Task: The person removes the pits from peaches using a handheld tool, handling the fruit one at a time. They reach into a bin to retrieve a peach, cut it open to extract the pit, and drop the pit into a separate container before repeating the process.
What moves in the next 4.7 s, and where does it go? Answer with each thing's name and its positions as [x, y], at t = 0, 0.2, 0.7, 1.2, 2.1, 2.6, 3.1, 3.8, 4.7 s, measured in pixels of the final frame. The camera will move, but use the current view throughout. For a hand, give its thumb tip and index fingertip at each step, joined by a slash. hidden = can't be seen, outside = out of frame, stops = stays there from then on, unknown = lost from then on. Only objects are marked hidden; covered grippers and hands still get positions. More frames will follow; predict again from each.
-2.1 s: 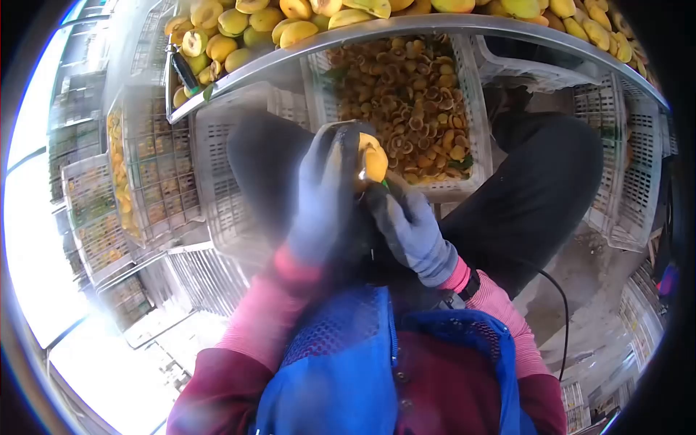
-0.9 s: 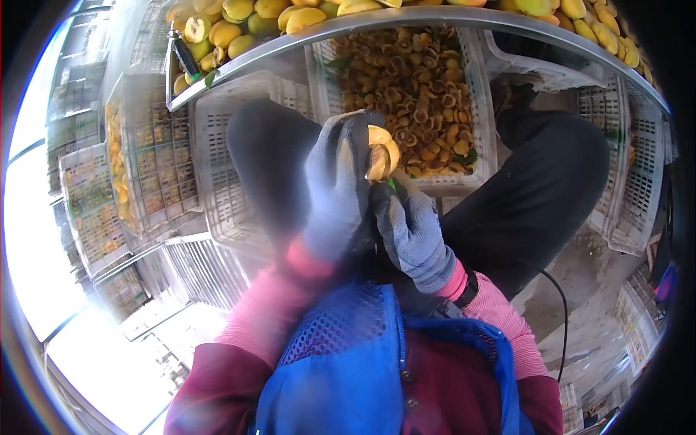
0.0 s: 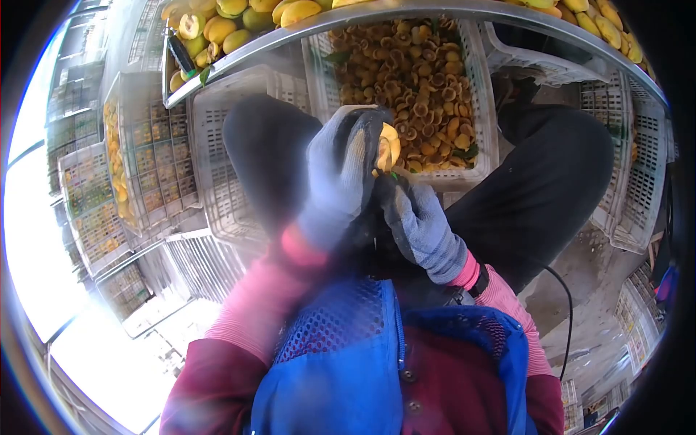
red and green pitting tool: [394, 178] [386, 177] [380, 177] [394, 172] [399, 170] [395, 176] [391, 183] [397, 168] [413, 149]
yellow peach half: [386, 147] [388, 151] [381, 153] [382, 142] [391, 139] [384, 138] [397, 147] [275, 145] hidden
left hand: [378, 134]/[380, 113] [381, 140]/[388, 126] [377, 142]/[382, 126] [360, 127]/[363, 104] [384, 124]/[385, 112] [367, 122]/[370, 109] [383, 127]/[395, 124] [271, 139]/[263, 116] outside
right hand: [384, 198]/[377, 176] [383, 203]/[378, 181] [379, 189]/[369, 191] [380, 192]/[390, 156] [388, 195]/[393, 162] [385, 176]/[371, 186] [392, 179]/[374, 194] [404, 146]/[393, 180] [413, 138]/[399, 150]

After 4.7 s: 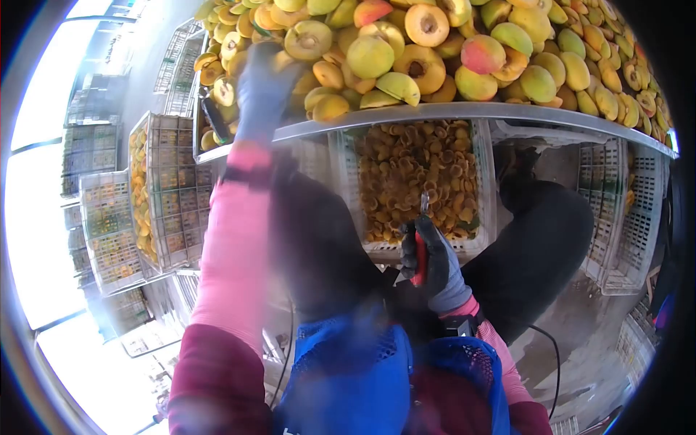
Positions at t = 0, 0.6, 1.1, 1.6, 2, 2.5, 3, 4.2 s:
red and green pitting tool: [421, 237] [400, 252] [397, 265] [409, 291] [412, 282] [406, 266] [419, 237] [405, 248]
yellow peach half: [307, 40] [380, 234] [390, 250] [406, 253] [405, 243] hidden hidden hidden
yellow peach half: hidden [289, 110] [289, 110] [289, 110] [289, 110] [289, 110] [347, 163] [377, 231]
left hand: [300, 67]/[277, 52] [363, 215]/[378, 208] [378, 240]/[384, 223] [402, 241]/[408, 230] [407, 238]/[404, 221] [250, 177]/[233, 166] [341, 185]/[343, 146] [357, 220]/[372, 205]
right hand: [421, 229]/[409, 237] [391, 278]/[390, 257] [387, 282]/[388, 261] [412, 268]/[398, 303] [420, 268]/[420, 300] [410, 242]/[400, 260] [431, 218]/[410, 234] [391, 262]/[391, 242]

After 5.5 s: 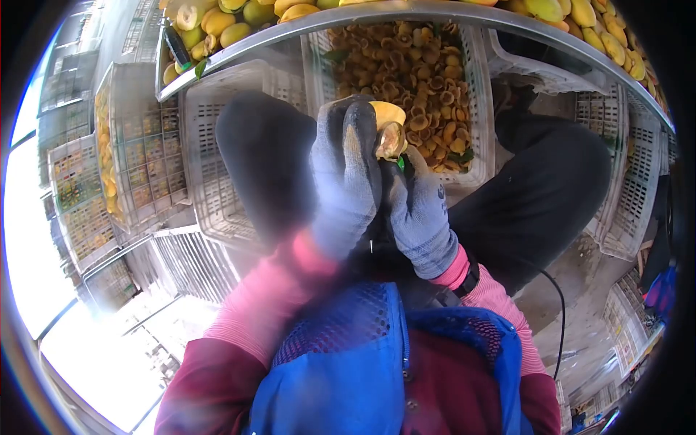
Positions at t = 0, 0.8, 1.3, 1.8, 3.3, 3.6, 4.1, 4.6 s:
red and green pitting tool: [399, 163] [376, 175] [385, 172] [397, 192] [393, 177] [414, 159] [409, 119] [404, 128]
yellow peach half: [386, 128] [367, 152] [372, 149] [386, 154] hidden hidden hidden hidden
yellow peach half: outside outside outside outside outside outside [336, 108] [349, 123]
left hand: [362, 123]/[364, 102] [370, 140]/[374, 130] [380, 133]/[383, 138] [401, 146]/[403, 134] outside outside [346, 112]/[331, 82] [346, 113]/[351, 105]
right hand: [386, 179]/[398, 148] [382, 187]/[369, 182] [385, 177]/[373, 196] [405, 169]/[398, 206] [393, 158]/[371, 165] [414, 142]/[394, 150] [391, 127]/[387, 124] [382, 150]/[388, 116]

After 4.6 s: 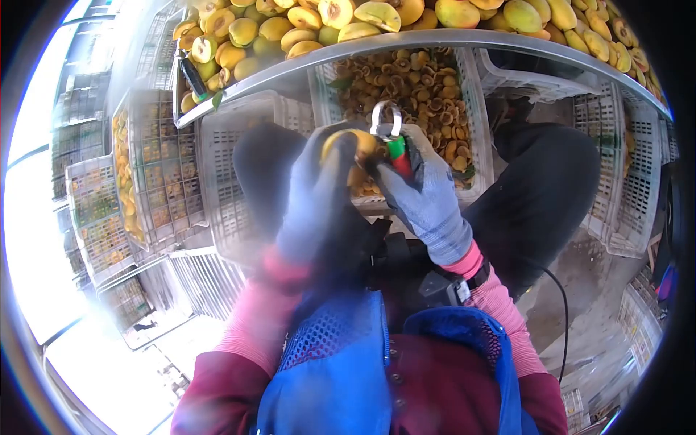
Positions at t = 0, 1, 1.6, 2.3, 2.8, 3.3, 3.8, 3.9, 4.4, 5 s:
red and green pitting tool: [397, 151] [387, 187] [384, 187] [393, 209] [408, 200] [381, 206] [391, 172] [397, 170] [408, 142] [400, 147]
yellow peach half: [350, 150] [385, 166] [385, 170] [382, 166] [355, 177] hidden hidden hidden hidden hidden
yellow peach half: hidden hidden hidden hidden hidden outside outside outside [365, 64] [362, 139]
left hand: [346, 142]/[351, 134] [371, 163]/[368, 146] [368, 172]/[376, 149] [391, 156]/[395, 144] [376, 185]/[348, 147] [217, 132]/[208, 126] outside outside [354, 71]/[340, 49] [359, 136]/[338, 108]
right hand: [379, 172]/[383, 142] [385, 207]/[377, 190] [381, 224]/[379, 197] [396, 187]/[386, 220] [416, 176]/[406, 217] [377, 194]/[361, 200] [386, 165]/[378, 170] [391, 160]/[382, 165] [421, 127]/[391, 160] [382, 166]/[383, 148]

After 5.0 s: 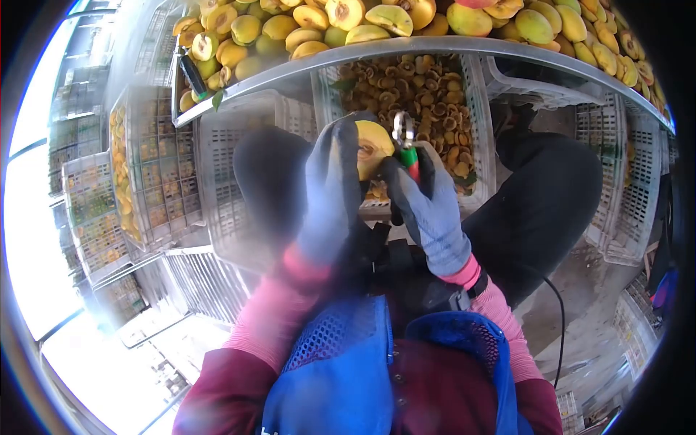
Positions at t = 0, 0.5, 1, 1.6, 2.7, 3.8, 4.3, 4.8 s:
red and green pitting tool: [409, 159] [395, 192] [393, 212] [393, 215] [404, 205] [423, 173] [405, 198] [413, 223]
yellow peach half: [371, 149] [384, 163] [389, 172] [386, 181] hidden hidden hidden hidden
yellow peach half: [389, 18] [389, 18] [389, 18] [389, 18] [389, 18] [384, 144] [396, 169] [396, 172]
left hand: [367, 146]/[346, 115] [363, 153]/[366, 136] [384, 165]/[388, 146] [379, 168]/[382, 152] [216, 133]/[201, 127] [359, 119]/[384, 121] [388, 172]/[386, 143] [398, 159]/[404, 151]
right hand: [390, 177]/[392, 158] [387, 210]/[394, 183] [399, 193]/[381, 224] [399, 196]/[386, 229] [410, 173]/[393, 199] [408, 187]/[416, 164] [398, 216]/[411, 184] [412, 217]/[397, 228]

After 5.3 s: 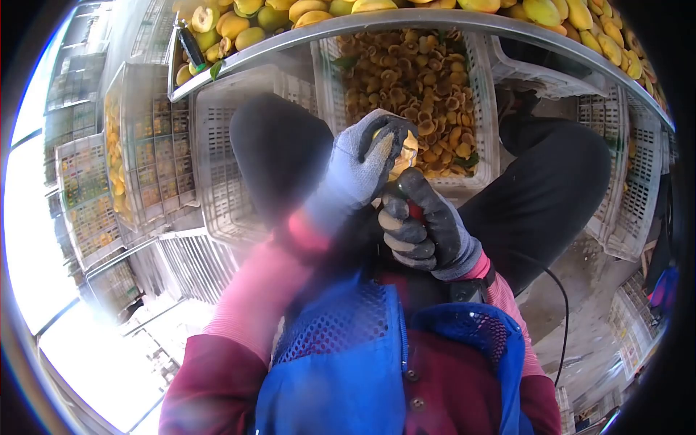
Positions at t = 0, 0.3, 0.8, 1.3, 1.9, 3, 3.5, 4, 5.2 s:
red and green pitting tool: [413, 200] [410, 187] [420, 177] [426, 166] [420, 148] [407, 143] [405, 174] [444, 156] [440, 138]
yellow peach half: [401, 151] [403, 148] [369, 136] [221, 137] hidden hidden hidden hidden hidden
yellow peach half: outside outside outside outside outside [392, 116] [405, 126] [379, 133] hidden
left hand: [399, 134]/[404, 130] [398, 126]/[410, 133] [355, 118]/[364, 123] [237, 126]/[209, 101] outside [371, 103]/[378, 93] [385, 115]/[395, 99] [370, 125]/[370, 110] [390, 84]/[382, 77]
right hand: [413, 177]/[400, 210] [419, 165]/[412, 201] [431, 149]/[420, 174] [427, 143]/[407, 146] [419, 127]/[401, 135] [399, 162]/[404, 148] [406, 161]/[384, 175] [447, 137]/[439, 163] [435, 122]/[424, 135]

